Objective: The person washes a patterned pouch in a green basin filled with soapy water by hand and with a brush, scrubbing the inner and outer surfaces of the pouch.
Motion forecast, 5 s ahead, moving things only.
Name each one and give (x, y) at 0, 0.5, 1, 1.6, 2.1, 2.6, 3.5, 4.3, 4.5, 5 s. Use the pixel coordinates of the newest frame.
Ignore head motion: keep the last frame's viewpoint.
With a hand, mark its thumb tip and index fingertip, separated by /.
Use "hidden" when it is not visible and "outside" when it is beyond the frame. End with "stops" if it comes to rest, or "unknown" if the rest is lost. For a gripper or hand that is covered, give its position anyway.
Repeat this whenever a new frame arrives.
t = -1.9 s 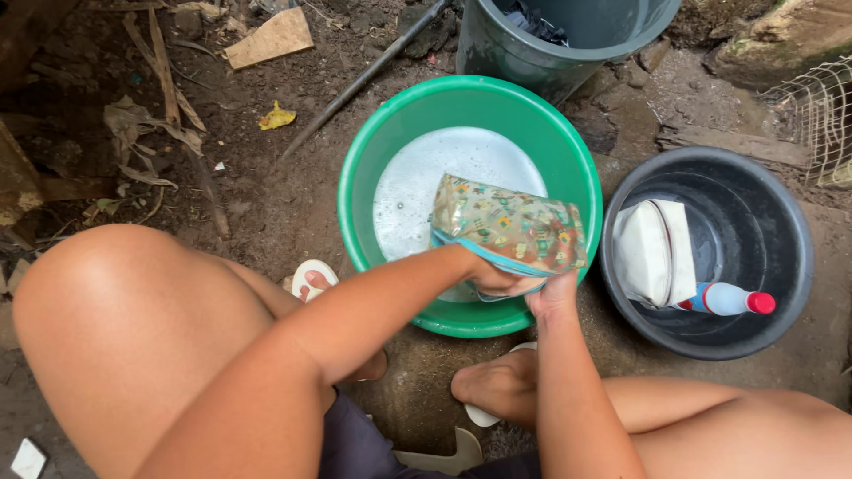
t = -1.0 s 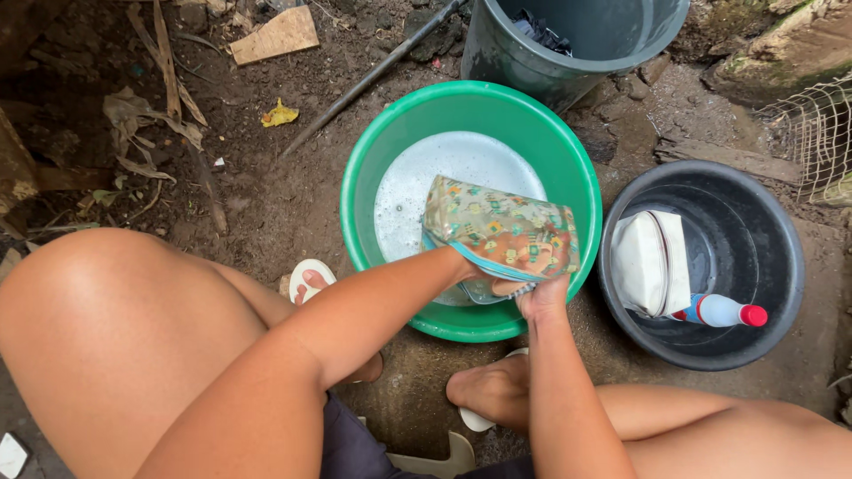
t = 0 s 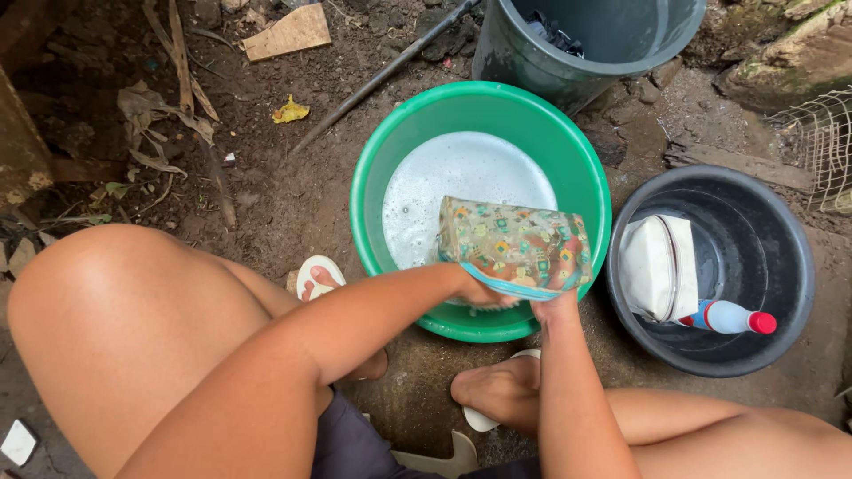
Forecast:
patterned clear pouch with blue zipper: (514, 246) (484, 237) (488, 241) (484, 246) (465, 228) (456, 225) (470, 218) (448, 228) stops
cream scrub brush: (490, 301) hidden hidden hidden (457, 276) (464, 273) (477, 267) (454, 284) (448, 281) (436, 281)
left hand: (512, 286)/(529, 275) (526, 251)/(522, 231) (480, 250)/(467, 229) (477, 263)/(473, 236) (480, 265)/(470, 251) (439, 271)/(444, 266) (459, 268)/(472, 263) (456, 285)/(461, 282) (448, 282)/(455, 279) (431, 285)/(440, 286)
right hand: (576, 240)/(557, 226) (543, 238)/(522, 229) (541, 240)/(536, 237) (527, 231)/(529, 237) (475, 263)/(506, 231) (480, 270)/(493, 235) (496, 256)/(491, 241) (484, 257)/(484, 225) (481, 257)/(475, 237) (481, 254)/(476, 235)

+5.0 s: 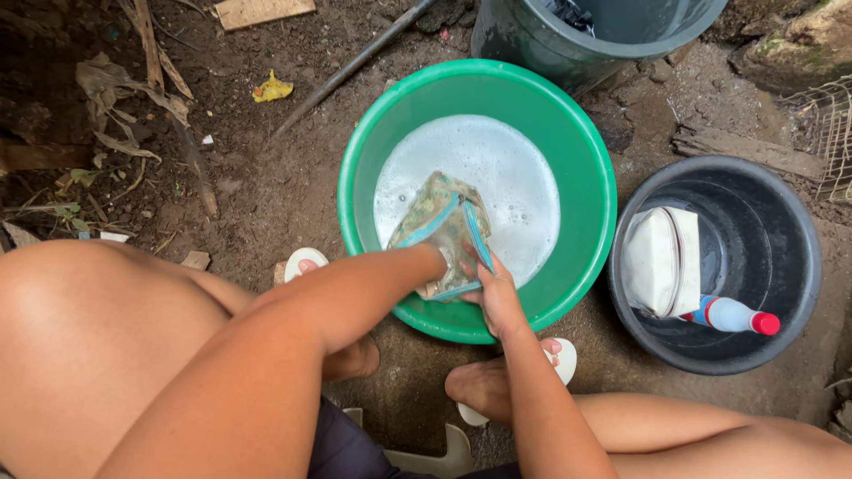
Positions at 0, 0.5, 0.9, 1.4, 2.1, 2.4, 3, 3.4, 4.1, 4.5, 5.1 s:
patterned clear pouch with blue zipper: (443, 229) (443, 231) (447, 226) (439, 227) (444, 226) (441, 228) (447, 230) (448, 232) (464, 234) (463, 228) (455, 232)
cream scrub brush: (431, 285) (441, 297) (458, 280) (456, 284) (452, 290) (456, 287) (464, 282) (469, 279) (477, 272) (481, 259) (477, 271)
left hand: (427, 290)/(436, 289) (445, 298)/(452, 296) (457, 282)/(460, 278) (433, 275)/(432, 269) (455, 294)/(446, 289) (443, 286)/(441, 281) (448, 288)/(445, 284) (473, 283)/(471, 276) (477, 290)/(493, 261) (489, 266)/(497, 253) (474, 286)/(475, 277)
right hand: (480, 265)/(474, 243) (480, 263)/(472, 243) (489, 259)/(481, 242) (474, 262)/(468, 245) (479, 258)/(473, 240) (475, 264)/(472, 247) (481, 262)/(476, 245) (488, 258)/(477, 243) (480, 288)/(500, 239) (477, 288)/(500, 234) (474, 295)/(473, 248)

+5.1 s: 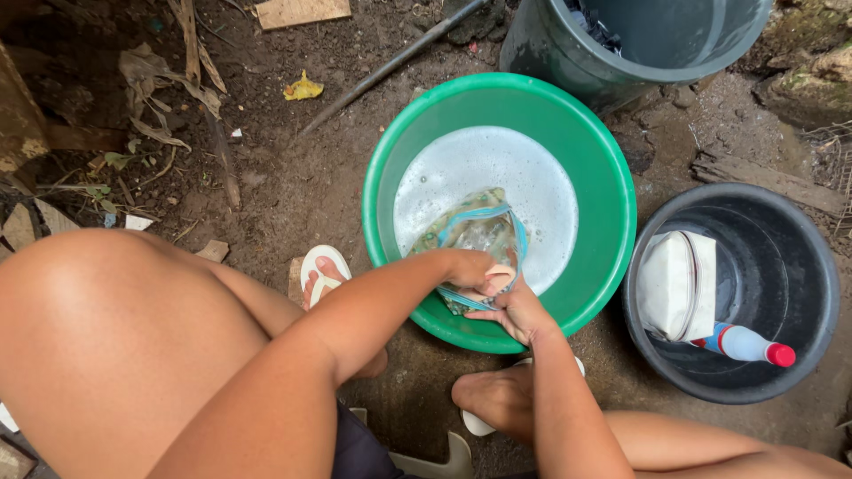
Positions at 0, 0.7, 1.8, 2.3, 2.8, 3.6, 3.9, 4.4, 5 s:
patterned clear pouch with blue zipper: (474, 239) (482, 222) (531, 258) (518, 277) (509, 276) (510, 285) (489, 269) (491, 268) (494, 275)
cream scrub brush: (493, 279) (552, 191) (529, 190) (545, 186) (522, 187) (516, 222) (516, 224) (502, 225) (511, 232)
left hand: (489, 294)/(491, 285) (542, 207)/(543, 180) (534, 234)/(545, 204) (548, 233)/(543, 227) (534, 219)/(521, 216) (520, 235)/(519, 221) (538, 269)/(553, 259) (521, 256)/(536, 238) (514, 243)/(514, 233)
right hand: (491, 303)/(492, 256) (545, 250)/(530, 242) (577, 253)/(570, 245) (561, 247)/(568, 237) (573, 246)/(574, 234) (555, 250)/(546, 251) (552, 248)/(538, 246) (551, 251)/(537, 242) (546, 254)/(531, 246)

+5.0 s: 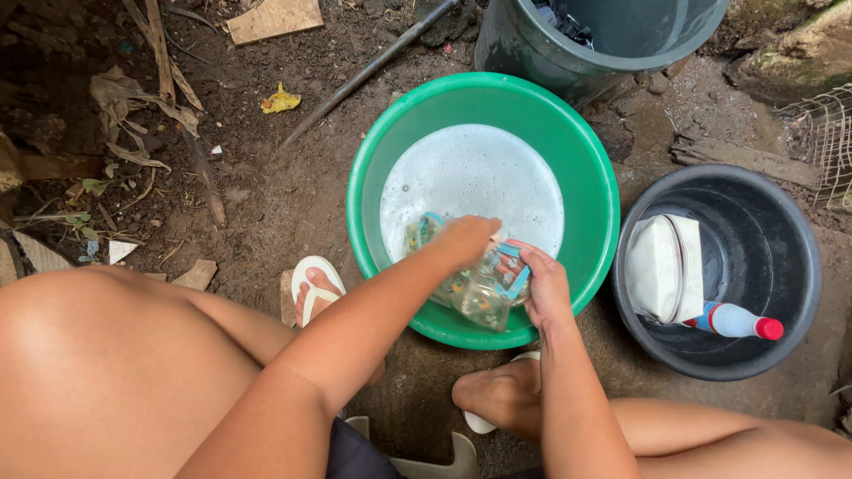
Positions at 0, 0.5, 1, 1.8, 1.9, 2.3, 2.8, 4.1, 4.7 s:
patterned clear pouch with blue zipper: (477, 277) (476, 276) (476, 277) (468, 279) (471, 275) (473, 262) (480, 268) (475, 269) (483, 260)
cream scrub brush: (490, 233) (484, 234) (484, 235) (489, 220) (490, 218) (493, 209) (489, 197) (495, 204) (490, 210)
left hand: (493, 244)/(493, 234) (485, 245)/(486, 238) (488, 251)/(489, 241) (456, 258)/(452, 257) (467, 251)/(458, 252) (499, 232)/(494, 215) (492, 218)/(506, 201) (498, 223)/(514, 214) (495, 210)/(496, 203)
right hand: (525, 252)/(511, 245) (523, 250)/(508, 244) (520, 254)/(506, 247) (513, 259)/(524, 243) (513, 276)/(523, 241) (529, 249)/(526, 227) (524, 236)/(532, 212) (524, 239)/(518, 230) (535, 238)/(519, 222)

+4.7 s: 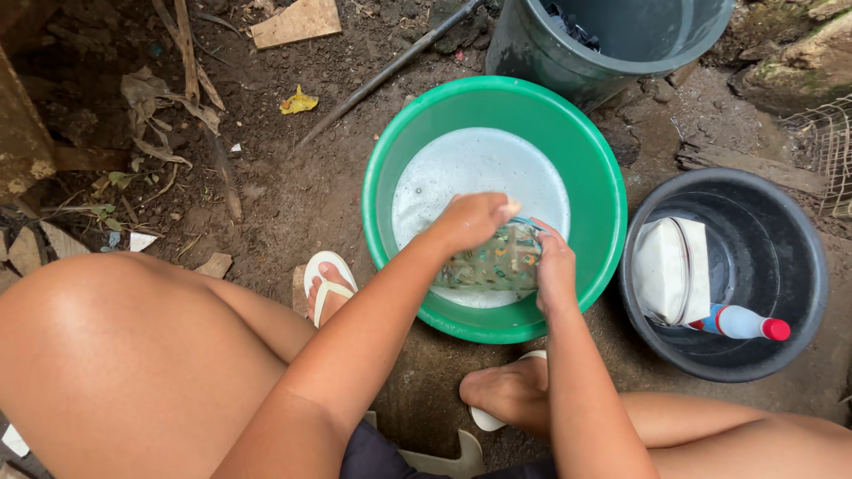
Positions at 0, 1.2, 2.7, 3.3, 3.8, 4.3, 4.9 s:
patterned clear pouch with blue zipper: (493, 257) (465, 264) (488, 252) (479, 221) (504, 229) (503, 224) (508, 206)
cream scrub brush: (501, 208) (502, 232) (417, 207) (429, 213) hidden hidden hidden
left hand: (506, 208)/(506, 202) (523, 273)/(528, 274) (470, 201)/(424, 185) (452, 222)/(433, 218) (485, 253)/(466, 239) (478, 283)/(460, 277) (506, 218)/(500, 210)
right hand: (544, 236)/(529, 221) (554, 240)/(523, 239) (526, 236)/(522, 222) (487, 267)/(480, 266) (535, 262)/(554, 250) (539, 259)/(556, 244) (531, 261)/(546, 237)

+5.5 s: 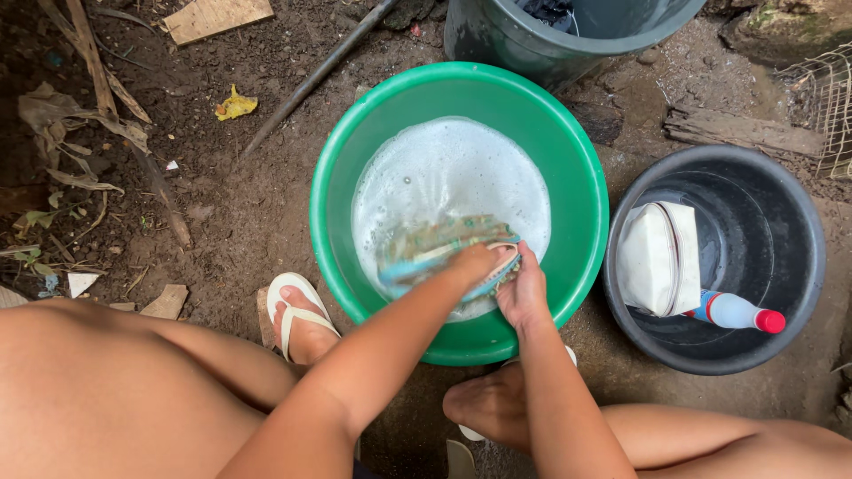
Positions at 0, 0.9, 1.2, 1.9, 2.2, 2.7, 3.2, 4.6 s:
patterned clear pouch with blue zipper: (445, 258) (444, 250) (444, 240) (447, 255) (443, 259) (445, 259) (447, 261) (457, 258)
cream scrub brush: (498, 259) (487, 250) (483, 232) (496, 253) (487, 246) (491, 248) (492, 252) hidden
left hand: (506, 247)/(495, 250) (495, 264)/(490, 242) (483, 238)/(476, 224) (494, 275)/(496, 265) (486, 258)/(482, 252) (484, 261)/(485, 257) (484, 261)/(484, 261) (470, 249)/(470, 250)
right hand: (523, 242)/(504, 240) (501, 251)/(504, 232) (499, 255)/(508, 256) (509, 262)/(513, 264) (506, 267)/(514, 272) (513, 268)/(518, 271) (517, 266)/(519, 273) (520, 263)/(527, 264)

